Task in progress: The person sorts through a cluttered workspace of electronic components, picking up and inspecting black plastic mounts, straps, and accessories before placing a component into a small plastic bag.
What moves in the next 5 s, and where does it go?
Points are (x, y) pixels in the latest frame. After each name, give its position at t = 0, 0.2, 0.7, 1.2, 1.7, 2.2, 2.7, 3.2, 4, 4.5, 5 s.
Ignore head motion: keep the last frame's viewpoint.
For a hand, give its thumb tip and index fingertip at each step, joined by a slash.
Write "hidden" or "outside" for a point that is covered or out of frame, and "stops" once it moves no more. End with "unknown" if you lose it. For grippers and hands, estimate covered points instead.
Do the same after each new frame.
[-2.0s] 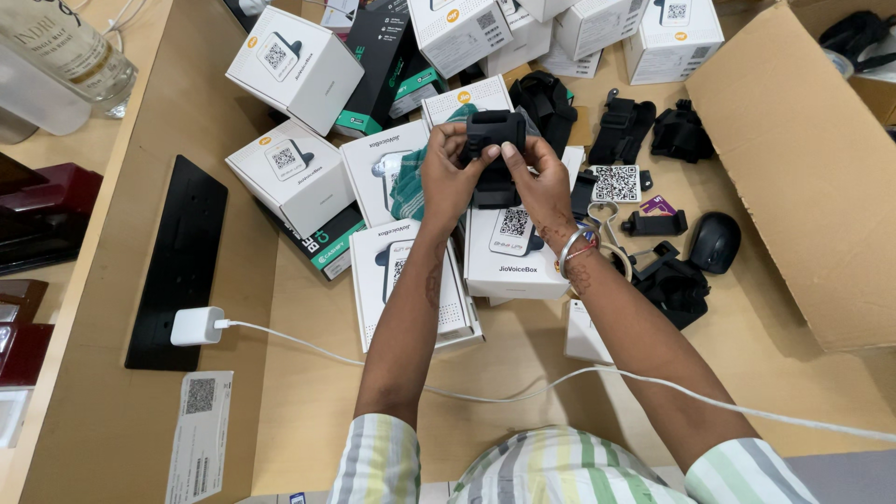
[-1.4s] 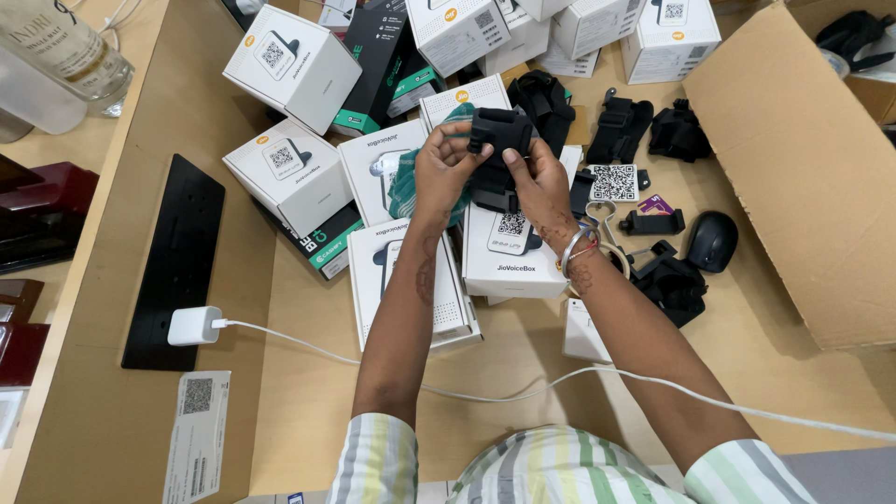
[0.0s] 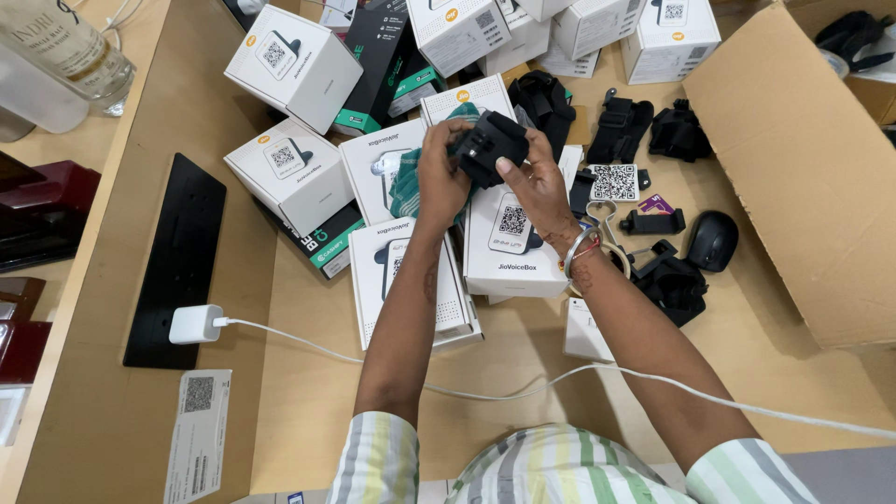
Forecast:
black strap mount with plastic plate: (490, 147) (485, 143) (489, 136) (492, 139) (500, 135) (540, 129) (618, 210) (708, 191) outside outside outside
left hand: (467, 164)/(469, 130) (475, 149)/(464, 121) (444, 122)/(471, 104) (494, 153)/(483, 120) (490, 139)/(486, 113) (505, 158)/(495, 121) (617, 358)/(727, 370) outside outside outside outside
right hand: (503, 162)/(501, 132) (499, 160)/(492, 138) (504, 149)/(493, 137) (500, 156)/(518, 129) (499, 156)/(506, 127) (539, 142)/(554, 122) (617, 223)/(627, 211) (712, 198)/(719, 190) outside outside outside

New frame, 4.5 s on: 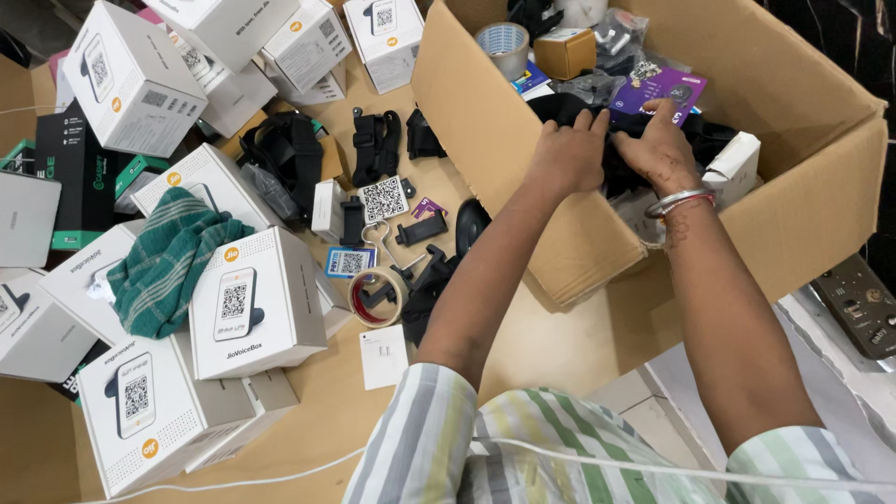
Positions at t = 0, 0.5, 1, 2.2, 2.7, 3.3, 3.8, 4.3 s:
black elastic strap with buckle mount: (424, 134) (424, 134) (424, 134) (424, 134) (434, 157) (452, 222) (465, 237) (412, 270)
left hand: (588, 167)/(600, 114) (595, 165)/(604, 141) (562, 198)/(569, 152) (463, 237)/(435, 206) (455, 234)/(424, 210) (438, 239)/(402, 202) (451, 250)/(441, 234) (406, 297)/(384, 246)
right hand: (617, 139)/(654, 113) (625, 158)/(635, 133) (633, 122)/(629, 118) (448, 218)/(436, 203) (425, 196)/(429, 149) (456, 208)/(458, 201) (494, 220)/(480, 211) (428, 275)/(421, 233)

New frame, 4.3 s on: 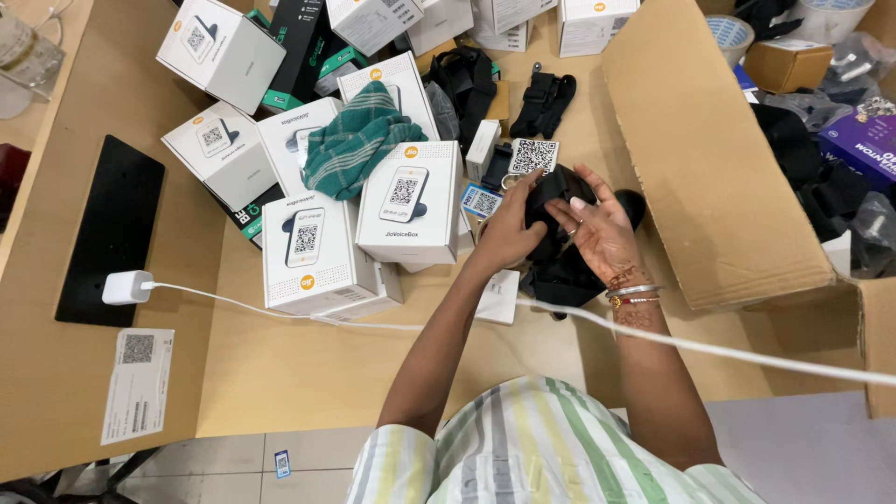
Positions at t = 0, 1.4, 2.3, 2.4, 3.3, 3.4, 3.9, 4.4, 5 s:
black elastic strap with buckle mount: (557, 199) (523, 222) (523, 222) (523, 217) (517, 203) (518, 203) (532, 177) (520, 165) (524, 167)
left hand: (539, 224)/(538, 170) (514, 211)/(512, 208) (512, 215)/(506, 194) (511, 211)/(505, 189) (511, 201)/(502, 191) (509, 204)/(501, 194) (513, 191)/(524, 163) (512, 171)/(532, 116) (509, 152)/(526, 130)
right hand: (574, 206)/(576, 169) (526, 211)/(531, 210) (527, 217)/(536, 207) (532, 213)/(546, 207) (529, 201)/(536, 197) (532, 202)/(534, 199) (555, 170)/(551, 172) (548, 149)/(542, 151) (556, 150)/(547, 151)

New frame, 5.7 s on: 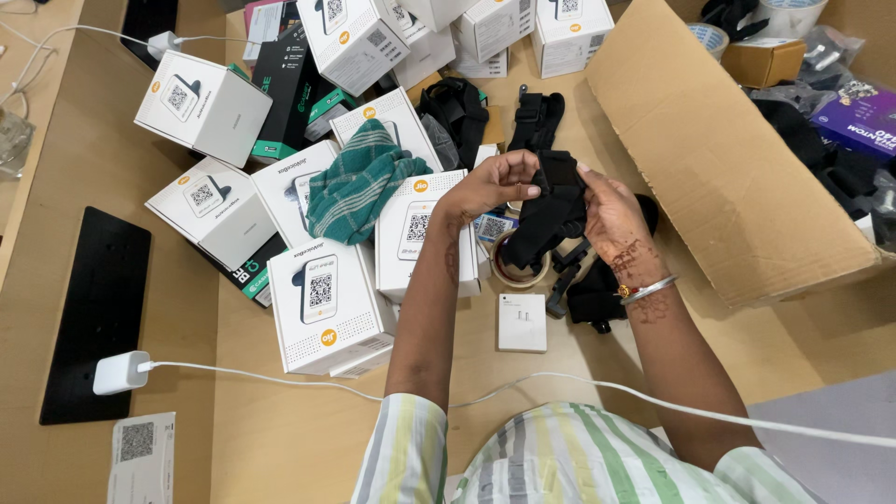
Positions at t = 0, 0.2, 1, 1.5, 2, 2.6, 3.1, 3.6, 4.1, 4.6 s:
black elastic strap with buckle mount: (553, 203) (551, 203) (538, 181) (531, 177) (535, 180) (543, 184) (539, 180) (556, 178) (547, 182) (570, 165)
left hand: (538, 192)/(542, 174) (538, 190)/(544, 173) (536, 171)/(543, 155) (526, 159)/(540, 145) (515, 153)/(530, 136) (533, 169)/(540, 150) (536, 168)/(528, 152) (533, 185)/(546, 152) (528, 151)/(534, 143) (545, 185)/(554, 171)
right hand: (587, 166)/(572, 173) (579, 174)/(562, 178) (555, 180)/(560, 154) (547, 184)/(542, 175) (556, 191)/(545, 176) (573, 162)/(562, 157) (549, 178)/(554, 152) (577, 167)/(570, 162) (574, 165)/(570, 157) (602, 150)/(598, 145)

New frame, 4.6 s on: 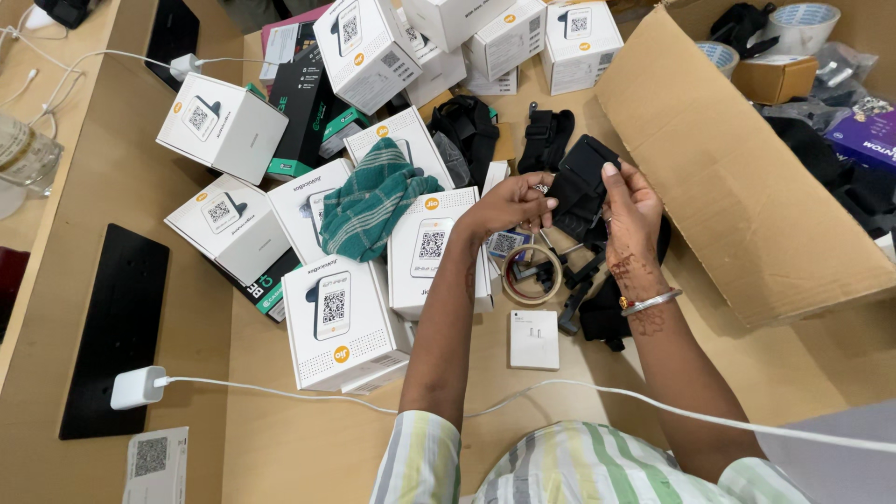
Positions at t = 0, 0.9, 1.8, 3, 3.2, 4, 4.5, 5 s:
black elastic strap with buckle mount: (580, 183) (557, 198) (556, 209) (558, 196) (557, 194) (558, 190) (550, 180) (549, 186)
left hand: (554, 203)/(563, 189) (536, 179)/(551, 163) (553, 207)/(561, 171) (548, 207)/(556, 162) (549, 204)/(553, 157) (552, 194)/(554, 167) (543, 181)/(542, 156) (546, 184)/(551, 157)
right hand: (611, 169)/(607, 164) (575, 191)/(571, 183) (568, 197)/(564, 188) (584, 187)/(584, 167) (567, 197)/(572, 171) (569, 197)/(577, 180) (583, 189)/(586, 188) (578, 196)/(571, 184)

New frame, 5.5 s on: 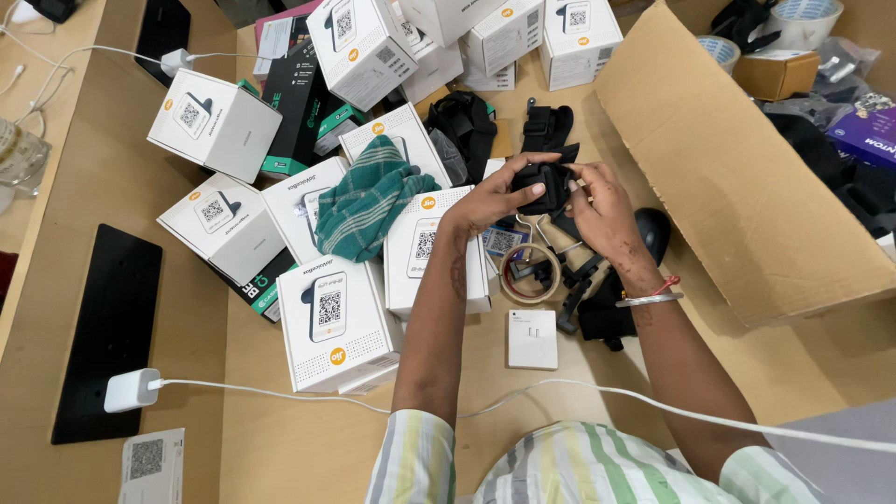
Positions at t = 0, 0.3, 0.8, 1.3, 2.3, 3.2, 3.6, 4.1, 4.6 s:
black elastic strap with buckle mount: (542, 186) (537, 184) (534, 187) (536, 188) (546, 199) (542, 204) (540, 200) (546, 205) (580, 219)
left hand: (545, 188)/(558, 159) (542, 185)/(550, 151) (544, 183)/(546, 167) (542, 179)/(534, 174) (550, 200)/(550, 173) (544, 183)/(528, 184) (544, 187)/(542, 155) (553, 198)/(549, 170) (582, 213)/(577, 178)
right hand: (573, 186)/(562, 170) (568, 178)/(554, 170) (540, 198)/(557, 175) (542, 192)/(562, 148) (560, 191)/(557, 184) (540, 204)/(544, 183) (538, 207)/(544, 184) (544, 215)/(551, 186) (579, 223)/(582, 198)

